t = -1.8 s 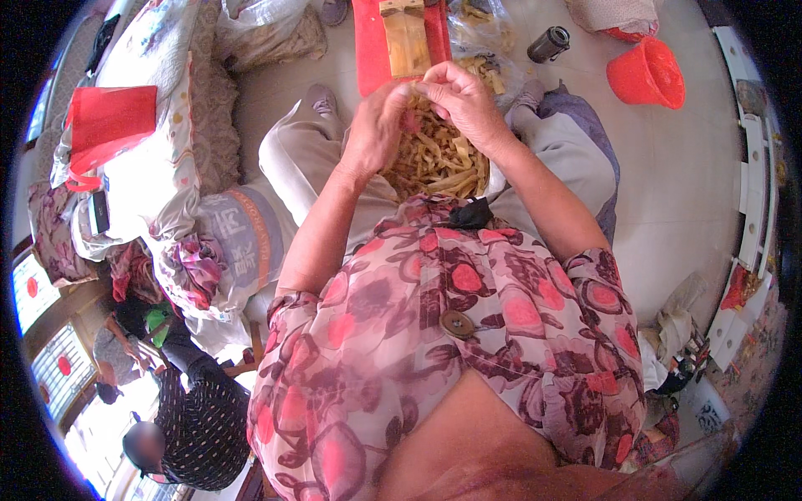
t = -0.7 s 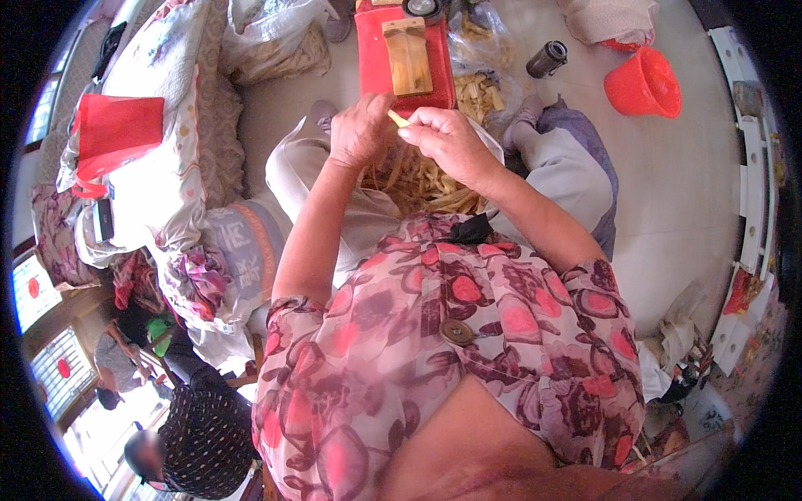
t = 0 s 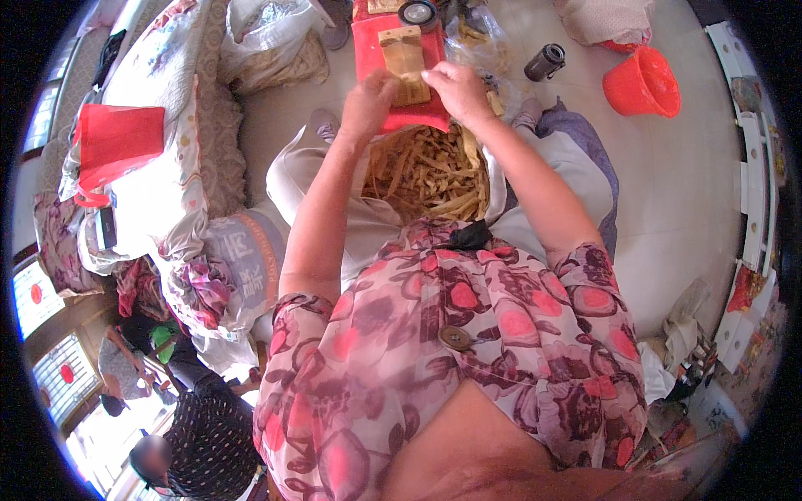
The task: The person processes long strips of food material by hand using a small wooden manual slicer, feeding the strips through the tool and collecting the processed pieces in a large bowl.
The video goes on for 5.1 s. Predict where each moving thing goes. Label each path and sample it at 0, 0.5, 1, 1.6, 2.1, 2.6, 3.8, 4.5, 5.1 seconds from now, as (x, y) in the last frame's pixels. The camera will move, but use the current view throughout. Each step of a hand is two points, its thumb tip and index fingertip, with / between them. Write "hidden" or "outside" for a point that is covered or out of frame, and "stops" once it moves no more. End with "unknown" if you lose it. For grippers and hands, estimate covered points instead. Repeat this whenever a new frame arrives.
long yellow tofu skin strip: (414, 76) (393, 125) (411, 136) (405, 130) (404, 135) (434, 122) (411, 91) (432, 86) (405, 147)
left hand: (390, 83)/(388, 81) (411, 131)/(438, 136) (419, 145)/(431, 146) (397, 127)/(404, 120) (402, 124)/(405, 130) (396, 122)/(404, 147) (390, 94)/(395, 90) (395, 107)/(385, 102) (418, 148)/(433, 150)
right hand: (423, 77)/(428, 86) (405, 135)/(407, 125) (411, 116)/(411, 121) (408, 141)/(417, 134) (414, 133)/(408, 139) (463, 85)/(447, 106) (426, 92)/(428, 102) (436, 91)/(440, 99) (404, 147)/(405, 149)

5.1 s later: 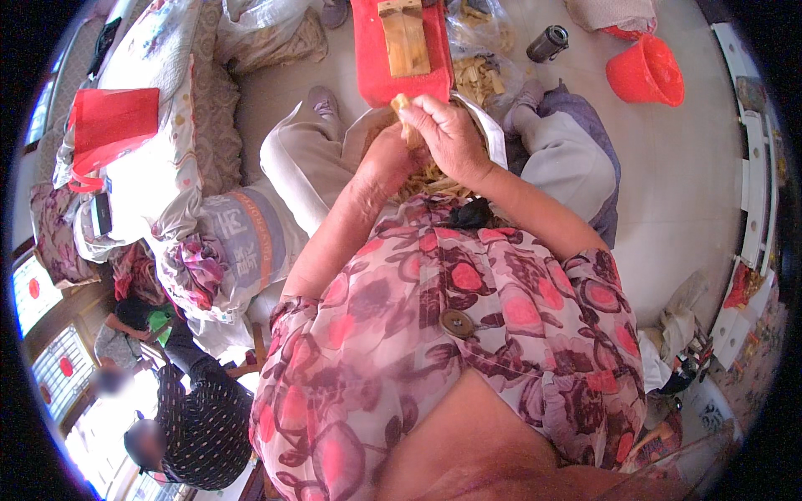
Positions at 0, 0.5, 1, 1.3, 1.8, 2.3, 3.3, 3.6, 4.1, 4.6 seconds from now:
long yellow tofu skin strip: (405, 119) (411, 126) (411, 108) (416, 93) (442, 98) (416, 123) (414, 44) (426, 64) (396, 115) (417, 100)
left hand: (418, 121)/(433, 124) (390, 119)/(404, 94) (404, 114)/(410, 106) (407, 103)/(413, 99) (407, 110)/(409, 108) (402, 125)/(398, 118) (390, 48)/(388, 50) (389, 72)/(383, 71) (410, 112)/(428, 109) (395, 112)/(403, 98)
right hand: (403, 117)/(405, 120) (412, 107)/(406, 120) (418, 107)/(416, 111) (421, 96)/(422, 109) (468, 64)/(466, 78) (417, 120)/(425, 134) (424, 40)/(435, 59) (436, 59)/(447, 71) (403, 121)/(403, 115) (420, 85)/(421, 96)

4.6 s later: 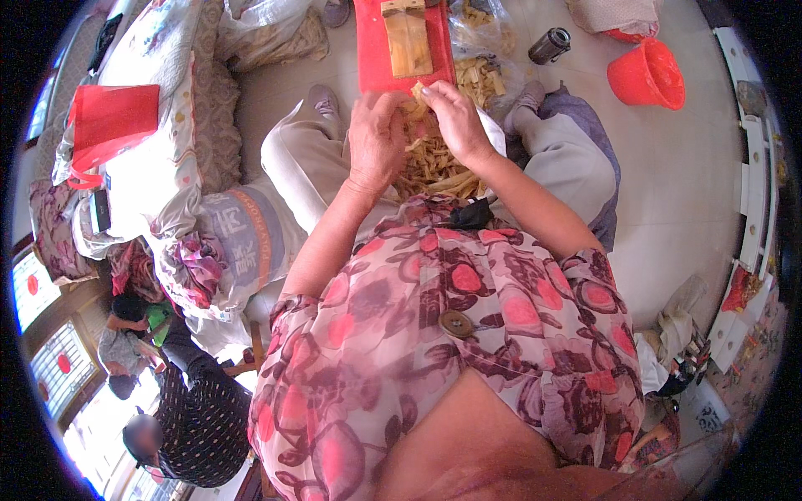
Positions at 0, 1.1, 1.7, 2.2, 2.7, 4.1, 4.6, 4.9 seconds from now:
long yellow tofu skin strip: (417, 100) (416, 96) (425, 108) (399, 103) (414, 52) (413, 112) stops
left hand: (395, 112)/(403, 98) (426, 105)/(418, 116) (414, 121)/(415, 99) (384, 96)/(388, 82) (390, 55)/(393, 56) (425, 127)/(437, 132) (409, 107)/(410, 97) (411, 110)/(419, 105)
right hand: (420, 86)/(421, 97) (427, 92)/(421, 103) (427, 96)/(427, 106) (408, 112)/(413, 126) (428, 52)/(435, 64) (412, 108)/(417, 109) (423, 116)/(428, 122) (427, 108)/(424, 108)

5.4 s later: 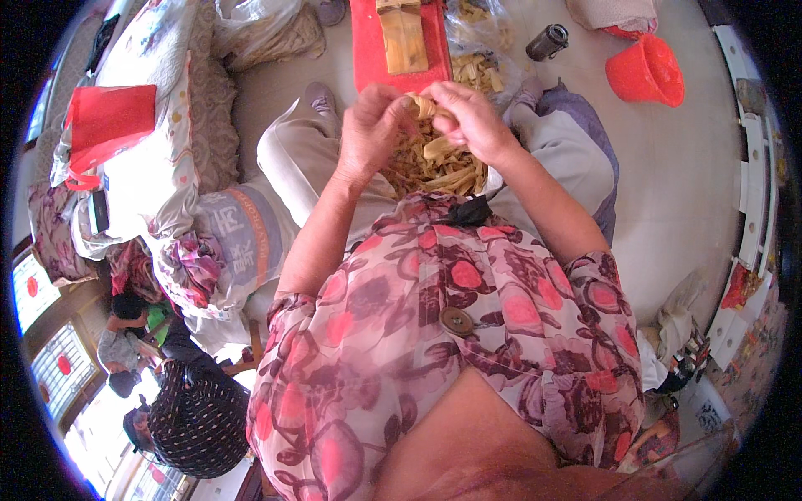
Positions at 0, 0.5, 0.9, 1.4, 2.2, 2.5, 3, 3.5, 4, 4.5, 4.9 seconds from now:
long yellow tofu skin strip: (426, 109) (439, 132) (399, 122) (412, 60) (392, 89) (398, 107) (404, 108) (403, 101) (413, 95) (414, 111) (395, 105)
left hand: (403, 97)/(401, 101) (432, 138)/(421, 120) (383, 120)/(379, 116) (393, 60)/(392, 59) (407, 92)/(423, 93) (408, 103)/(428, 103) (385, 106)/(391, 86) (394, 101)/(401, 99) (405, 98)/(407, 111) (399, 111)/(395, 100) (386, 100)/(383, 91)
right hand: (439, 87)/(426, 101) (419, 107)/(424, 111) (411, 124)/(418, 118) (424, 58)/(430, 63) (407, 93)/(413, 85) (402, 109)/(405, 107) (410, 84)/(406, 101) (412, 99)/(408, 102) (424, 77)/(416, 87) (414, 99)/(418, 107) (401, 113)/(408, 126)

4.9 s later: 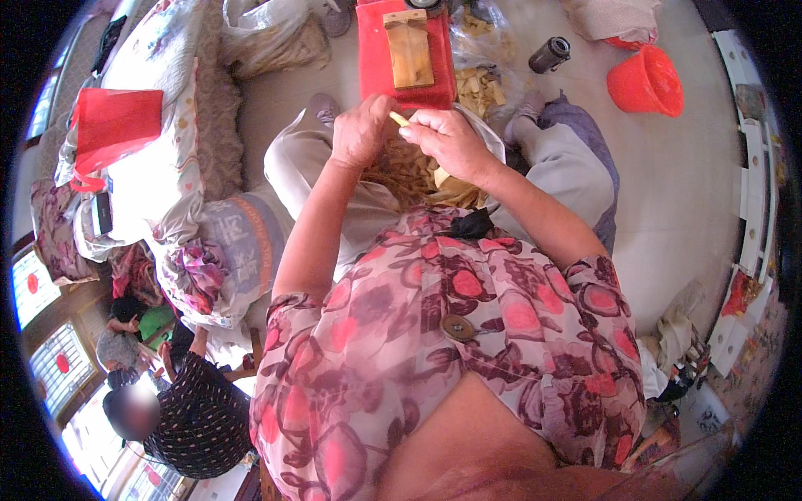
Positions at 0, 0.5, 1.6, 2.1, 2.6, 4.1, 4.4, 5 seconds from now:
long yellow tofu skin strip: (400, 120) (413, 66) (404, 126) (409, 132) (408, 117) hidden (408, 82) (416, 65)
left hand: (391, 114)/(388, 105) (392, 68)/(395, 67) (415, 137)/(424, 133) (393, 134)/(402, 112) (401, 118)/(405, 111) (412, 125)/(406, 113) (399, 89)/(406, 86) (396, 64)/(393, 65)
right hand: (405, 128)/(412, 141) (428, 66)/(429, 76) (408, 138)/(408, 128) (413, 118)/(412, 126) (419, 118)/(417, 126) (405, 123)/(411, 120) (424, 78)/(428, 77) (429, 62)/(431, 63)

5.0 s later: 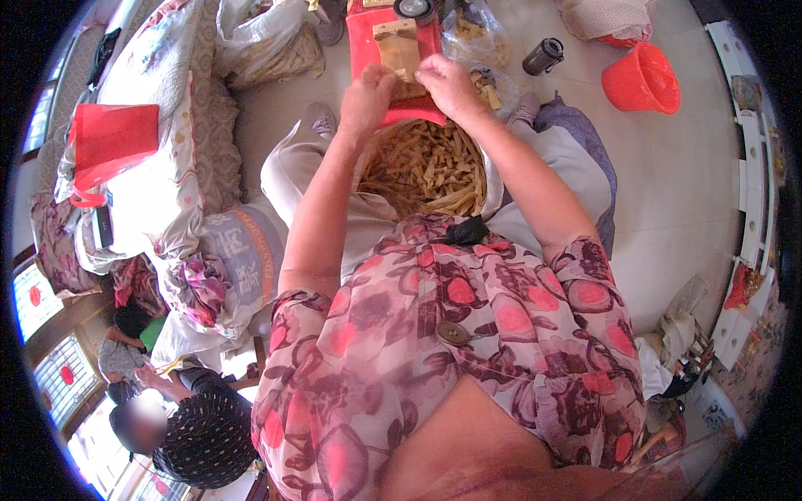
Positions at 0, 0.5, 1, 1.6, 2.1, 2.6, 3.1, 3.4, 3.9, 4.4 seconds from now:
long yellow tofu skin strip: (406, 75) (486, 80) hidden hidden hidden hidden hidden hidden hidden hidden
long yellow tofu skin strip: hidden hidden (447, 173) (447, 148) (515, 164) (541, 139) (441, 149) (427, 144) (426, 165) (403, 165)
left hand: (386, 74)/(383, 75) (382, 106)/(387, 97) (300, 145)/(315, 129) (321, 141)/(337, 131) (467, 197)/(470, 179) (430, 141)/(430, 172) (429, 177)/(420, 175) (444, 158)/(442, 129) (411, 155)/(412, 144) (414, 148)/(434, 150)
right hand: (419, 71)/(421, 72) (480, 79)/(483, 71) (448, 174)/(449, 172) (449, 156)/(451, 166) (657, 83)/(642, 120) unknown

